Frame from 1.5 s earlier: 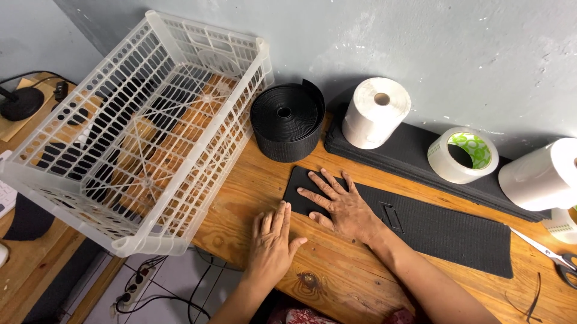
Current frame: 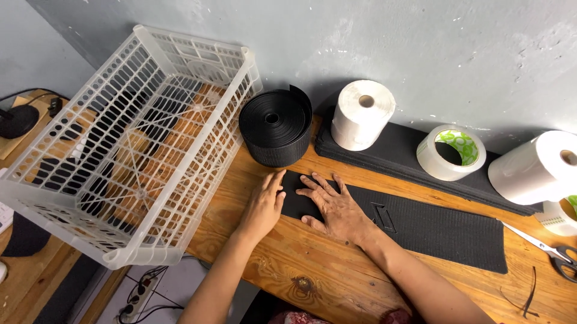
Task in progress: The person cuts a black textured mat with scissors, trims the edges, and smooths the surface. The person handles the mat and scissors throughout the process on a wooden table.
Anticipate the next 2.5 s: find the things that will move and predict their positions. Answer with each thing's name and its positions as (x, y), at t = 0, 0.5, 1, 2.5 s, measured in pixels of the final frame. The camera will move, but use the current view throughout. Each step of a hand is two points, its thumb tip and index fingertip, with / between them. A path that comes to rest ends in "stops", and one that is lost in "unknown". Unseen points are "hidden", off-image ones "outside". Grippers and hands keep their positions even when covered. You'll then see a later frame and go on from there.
left hand: (282, 195)/(285, 171) (278, 193)/(282, 167) (310, 209)/(307, 177) (435, 251)/(449, 216)
right hand: (302, 221)/(301, 193) (301, 221)/(301, 195) (312, 213)/(307, 187) (470, 244)/(472, 217)

